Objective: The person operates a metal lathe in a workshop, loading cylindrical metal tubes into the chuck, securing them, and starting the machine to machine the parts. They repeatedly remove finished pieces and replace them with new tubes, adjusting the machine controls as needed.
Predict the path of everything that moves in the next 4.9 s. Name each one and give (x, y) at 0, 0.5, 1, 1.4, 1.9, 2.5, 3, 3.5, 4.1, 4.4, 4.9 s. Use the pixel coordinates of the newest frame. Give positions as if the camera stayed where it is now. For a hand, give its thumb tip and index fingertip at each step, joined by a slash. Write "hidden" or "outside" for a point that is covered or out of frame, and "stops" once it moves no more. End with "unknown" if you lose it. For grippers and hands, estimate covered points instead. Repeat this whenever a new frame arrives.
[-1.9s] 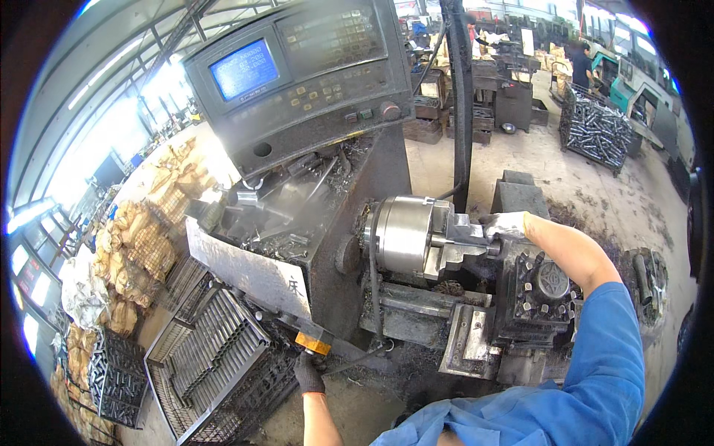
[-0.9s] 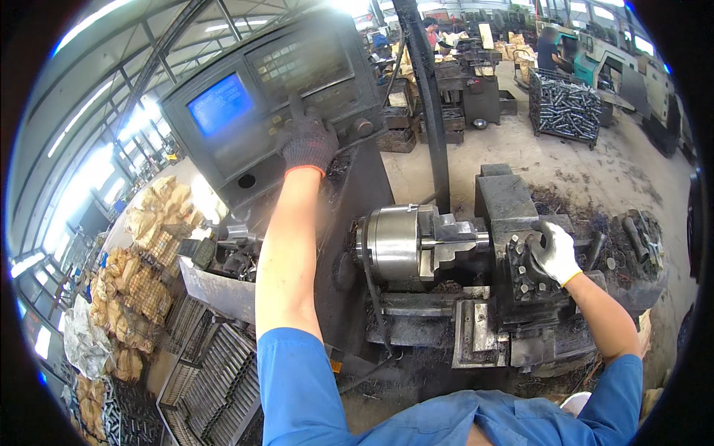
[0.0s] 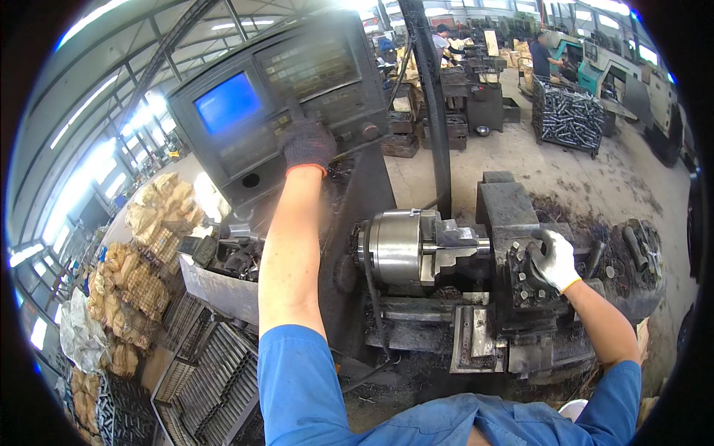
left hand: (325, 128)/(308, 106) (357, 172)/(336, 153) (356, 169)/(336, 156) (409, 277)/(398, 262) outside (369, 436)/(368, 437) (370, 445)/(367, 445) (372, 443)/(369, 442) (377, 431)/(375, 426) (383, 423)/(386, 416) (426, 406)/(428, 402)
right hand: (533, 245)/(537, 236) (530, 245)/(536, 237) (529, 243)/(532, 235) (525, 238)/(530, 233) (514, 235)/(518, 230) (517, 234)/(519, 231) (515, 233)/(515, 229) (514, 229)/(515, 226) (527, 236)/(527, 224) (535, 378)/(541, 367) outside

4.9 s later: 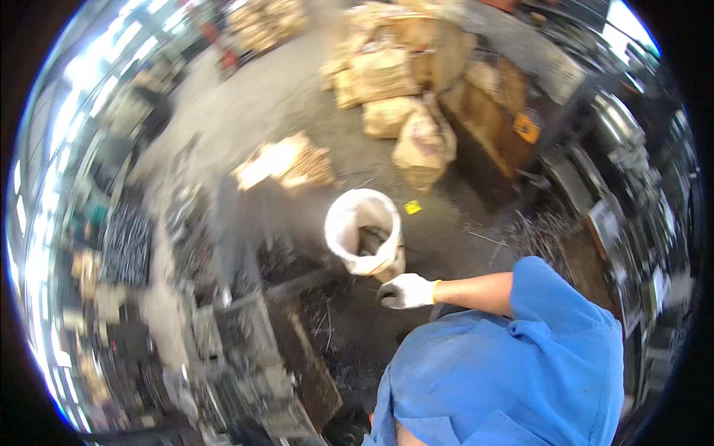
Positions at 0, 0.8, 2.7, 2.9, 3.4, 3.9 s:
left hand: (390, 378)/(388, 375) (508, 138)/(496, 132) (397, 351)/(395, 354) (391, 362)/(387, 364) outside outside
right hand: (384, 304)/(382, 299) (539, 284)/(539, 282) (611, 125)/(607, 111) (534, 151)/(529, 144) (368, 310)/(361, 312) (308, 340)/(300, 340)

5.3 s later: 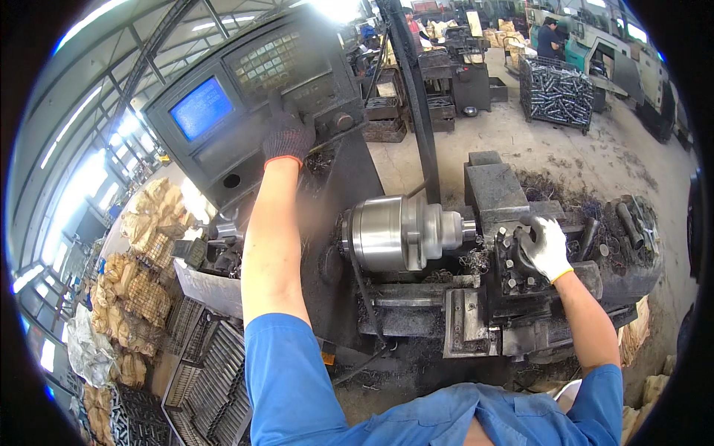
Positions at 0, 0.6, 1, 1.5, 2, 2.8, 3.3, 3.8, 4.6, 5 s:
steel plug gauge: (604, 252) (604, 252) (604, 252) (604, 252) (604, 252) (604, 252) (604, 252) (593, 265) (567, 187) (492, 225)
tangle of metal shavings: (476, 261) (476, 261) (476, 261) (476, 261) (476, 261) (476, 261) (480, 247) (490, 195) (446, 191) (441, 210)
left hand: (306, 113)/(289, 105) (244, 164)/(229, 166) (274, 94)/(254, 83) (275, 126)/(256, 131) (255, 155)/(236, 157) (327, 118)/(303, 107) (472, 261)/(475, 256) (475, 186)/(482, 189) (450, 195)/(430, 189) (423, 202)/(414, 204)
right hand: (521, 231)/(526, 222) (526, 233)/(530, 223) (526, 233)/(530, 224) (530, 234)/(533, 225) (529, 232)/(532, 224) (526, 235)/(529, 226) (520, 236)/(523, 227) (596, 263)/(600, 261) (572, 208)/(564, 201) (502, 234)/(499, 230)

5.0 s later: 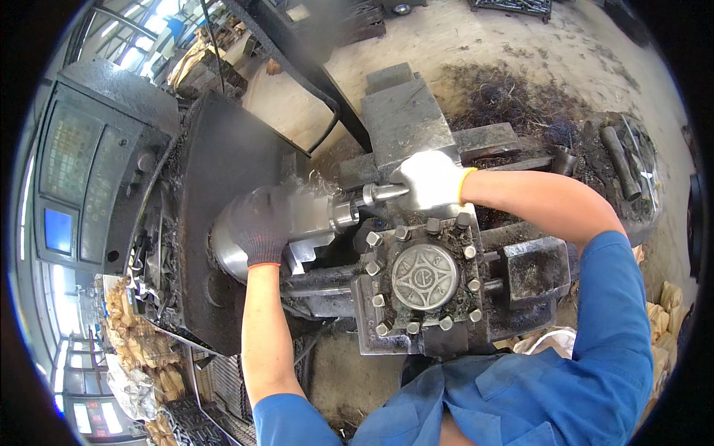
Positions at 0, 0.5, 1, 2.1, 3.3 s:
steel plug gauge: (386, 193) (373, 208) (371, 207) (371, 207) (377, 206)
right hand: (406, 200)/(404, 191) (397, 215)/(388, 205) (387, 217)/(384, 204) (390, 217)/(385, 206) (397, 217)/(384, 199)

